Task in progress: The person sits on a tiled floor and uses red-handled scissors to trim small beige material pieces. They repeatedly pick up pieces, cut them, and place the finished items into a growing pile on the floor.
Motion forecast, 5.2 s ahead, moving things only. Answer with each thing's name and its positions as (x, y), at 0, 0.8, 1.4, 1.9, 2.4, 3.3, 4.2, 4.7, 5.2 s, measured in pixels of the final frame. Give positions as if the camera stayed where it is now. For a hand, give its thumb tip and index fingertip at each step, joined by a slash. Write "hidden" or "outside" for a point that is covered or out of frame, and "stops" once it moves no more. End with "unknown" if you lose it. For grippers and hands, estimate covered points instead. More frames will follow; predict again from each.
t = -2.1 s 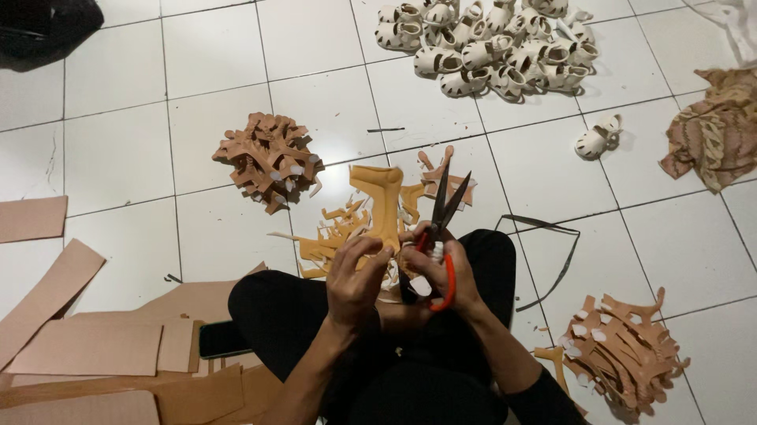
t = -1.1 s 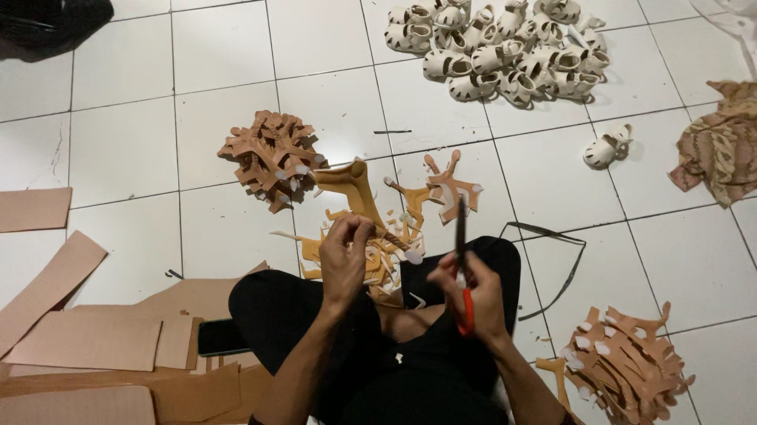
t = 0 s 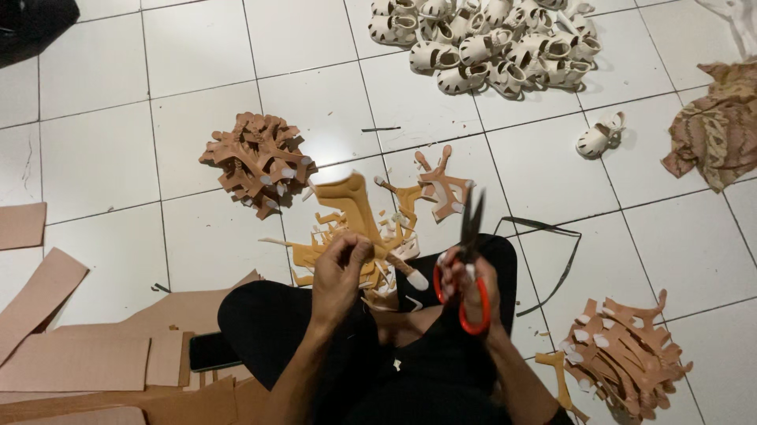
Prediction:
red-handled scissors: (467, 260) (456, 216) (410, 218) (432, 207) (421, 273) (462, 233) (412, 289) (405, 283) (404, 278)
tan sandal upper piece with braided strap: (357, 215) (418, 234) (395, 224) (384, 233) (361, 234) (405, 220) (287, 232) (283, 224) (277, 217)
left hand: (369, 243)/(374, 249) (381, 245)/(374, 230) (396, 208)/(391, 196) (369, 192)/(375, 203) (354, 194)/(358, 205) (362, 226)/(354, 221) (332, 229)/(319, 206) (331, 221)/(319, 201) (316, 211)/(308, 186)
right hand: (458, 264)/(443, 265) (414, 225)/(431, 207) (395, 237)/(399, 191) (402, 231)/(406, 201) (440, 270)/(413, 301) (421, 242)/(437, 230) (405, 295)/(399, 314) (404, 292)/(394, 311) (390, 292)/(399, 306)

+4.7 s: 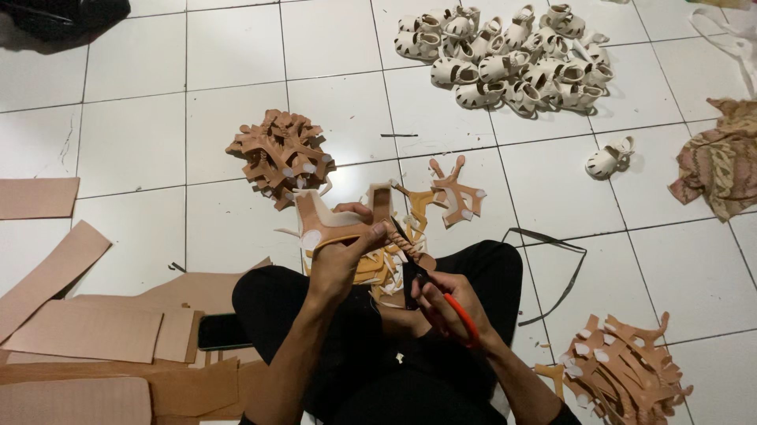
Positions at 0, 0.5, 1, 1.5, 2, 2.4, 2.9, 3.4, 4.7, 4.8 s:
red-handled scissors: (427, 279) (426, 275) (425, 259) (423, 262) (415, 256) (445, 215) (453, 217) (421, 235) (402, 252) (405, 252)
tan sandal upper piece with braided strap: (343, 228) (340, 223) (364, 231) (328, 199) (332, 195) (346, 202) (405, 189) (368, 162) (355, 209) (355, 209)
left hand: (378, 228)/(369, 213) (369, 220)/(362, 201) (387, 229)/(393, 225) (357, 206)/(364, 200) (365, 201)/(373, 198) (378, 208)/(383, 210) (392, 229)/(380, 216) (369, 187)/(367, 180) (338, 191)/(329, 201) (329, 184)/(311, 181)
right hand: (427, 285)/(416, 300) (417, 284)/(420, 297) (421, 260)/(407, 272) (419, 267)/(408, 274) (412, 264)/(407, 276) (409, 231)/(418, 216) (420, 218)/(430, 216) (402, 244)/(409, 233) (395, 261)/(402, 278) (403, 260)/(407, 278)

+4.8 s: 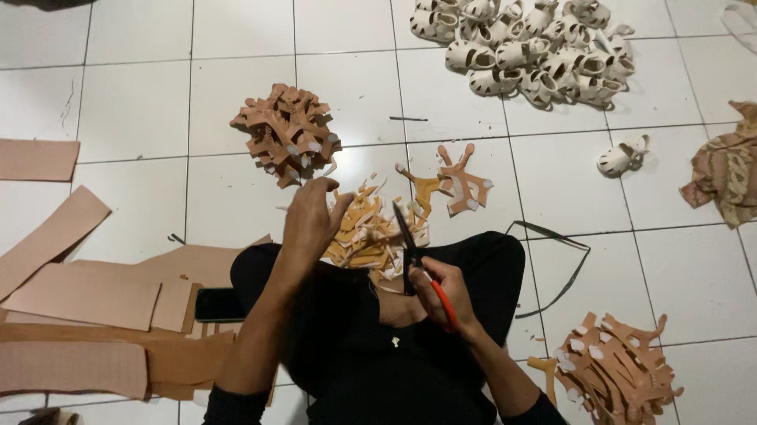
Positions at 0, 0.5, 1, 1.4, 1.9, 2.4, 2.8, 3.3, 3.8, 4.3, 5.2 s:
red-handled scissors: (416, 262) (428, 280) (421, 270) (414, 278) (418, 281) (416, 268) (415, 258) (415, 261) (420, 268) (413, 253) (423, 229)
tan sandal upper piece with braided strap: (367, 222) (367, 222) (365, 180) (379, 188) (381, 186) (384, 186) (396, 196) (392, 194) (392, 201) (392, 190) (381, 188)
left hand: (350, 196)/(333, 191) (364, 225)/(358, 215) (352, 188)/(351, 182) (366, 207)/(369, 197) (376, 211)/(376, 200) (379, 213)/(370, 180) (397, 225)/(376, 185) (382, 189)/(381, 171) (373, 178)/(372, 159) (373, 184)/(374, 175) (362, 174)/(371, 181)
right hand: (414, 271)/(416, 286) (422, 279)/(417, 297) (414, 272)/(417, 291) (406, 284)/(403, 296) (413, 281)/(412, 304) (413, 271)/(398, 282) (414, 261)/(406, 285) (410, 264)/(400, 281) (411, 262)/(405, 284) (417, 250)/(396, 266) (425, 241)/(407, 252)

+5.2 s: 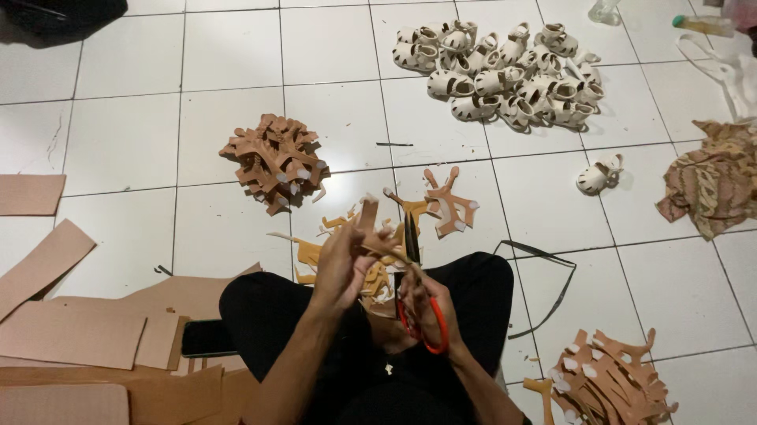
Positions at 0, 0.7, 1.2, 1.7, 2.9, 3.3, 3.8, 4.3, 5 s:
red-handled scissors: (415, 274) (414, 284) (413, 301) (412, 310) (412, 311) (410, 303) (412, 313) (415, 305) (426, 306)
tan sandal upper piece with braided strap: (376, 240) (362, 251) (349, 257) (347, 264) (367, 277) (368, 280) (370, 285) (360, 286) (352, 264)
left hand: (358, 225)/(366, 230) (368, 239)/(365, 235) (367, 261)/(360, 238) (365, 266)/(356, 248) (368, 265)/(362, 260) (371, 267)/(367, 257) (372, 268)/(368, 260) (365, 273)/(364, 264) (349, 251)/(341, 233)
right hand: (418, 286)/(401, 294) (411, 293)/(406, 308) (414, 317)/(413, 321) (415, 325)/(418, 334) (412, 319)/(410, 332) (411, 315)/(412, 333) (406, 323)/(415, 342) (397, 328)/(412, 312) (411, 330)/(421, 314)

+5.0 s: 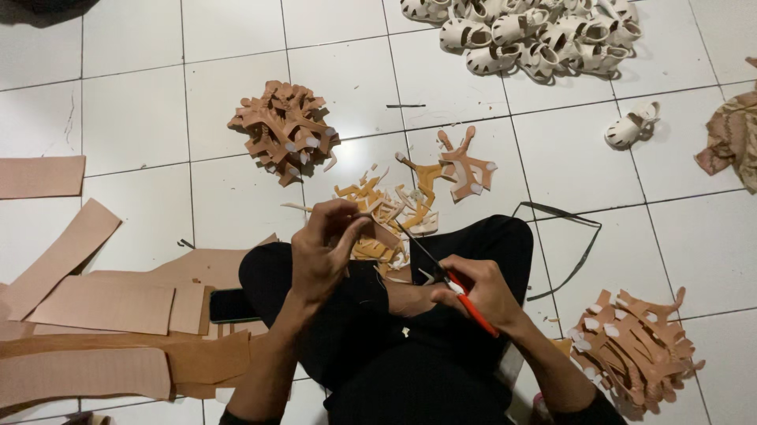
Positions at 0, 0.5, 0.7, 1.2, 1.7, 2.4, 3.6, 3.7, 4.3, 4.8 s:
red-handled scissors: (445, 274) (438, 280) (442, 269) (435, 275) (393, 239) (452, 211) (437, 237) (430, 252) (425, 271) (455, 240)
tan sandal upper piece with braided strap: (369, 234) (370, 233) (369, 231) (295, 110) (291, 148) stops
tan sandal upper piece with braided strap: (461, 159) (461, 159) (461, 159) (461, 159) (461, 159) (461, 159) (408, 238) (402, 240) (397, 249) (403, 248)
left hand: (364, 222)/(355, 204) (364, 223)/(356, 206) (367, 223)/(368, 201) (311, 155)/(335, 135) (327, 193)/(327, 189) (448, 161)/(445, 155) (394, 228)/(390, 226) (382, 226)/(380, 226) (381, 238)/(378, 235) (368, 246)/(378, 234)
right hand: (430, 297)/(440, 281) (434, 299)/(439, 302) (435, 283)/(442, 289) (430, 269)/(429, 290) (380, 239)/(384, 250) (462, 196)/(439, 207) (413, 240)/(422, 231) (412, 253)/(420, 240) (429, 267)/(413, 279) (429, 244)/(431, 238)

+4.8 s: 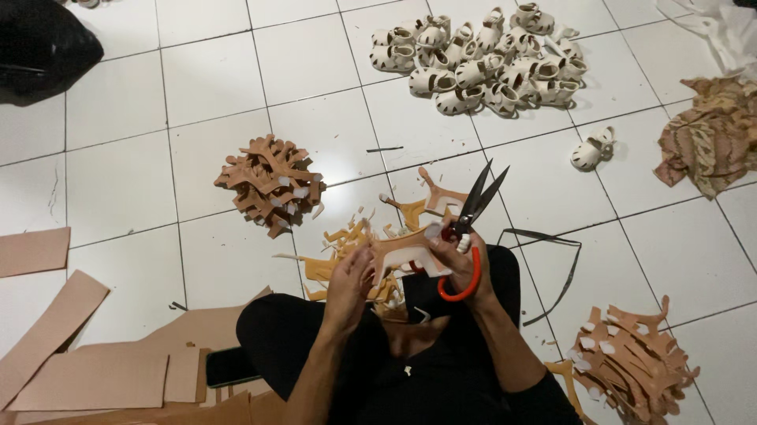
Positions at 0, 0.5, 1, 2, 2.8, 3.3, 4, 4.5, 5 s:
red-handled scissors: (462, 231) (423, 274) (425, 276) (423, 258) (417, 288) (452, 239) (424, 282) (446, 274) (430, 314)
tan sandal upper piece with braided strap: (405, 250) (370, 233) (364, 243) (384, 239) (363, 210) (403, 275) (409, 276) (415, 297) (386, 293)
left hand: (365, 250)/(374, 238) (359, 242)/(359, 238) (365, 250)/(363, 243) (390, 259)/(393, 260) (369, 236)/(374, 241) (395, 286)/(397, 296) (404, 269)/(394, 250) (400, 277)/(401, 272) (372, 277)/(375, 272)
right hand: (434, 239)/(436, 233) (408, 294)/(426, 264) (409, 297)/(427, 268) (398, 266)/(405, 253) (434, 280)/(411, 308) (426, 254)/(422, 244) (403, 272)/(417, 260) (414, 285)/(420, 272) (438, 322)/(434, 342)

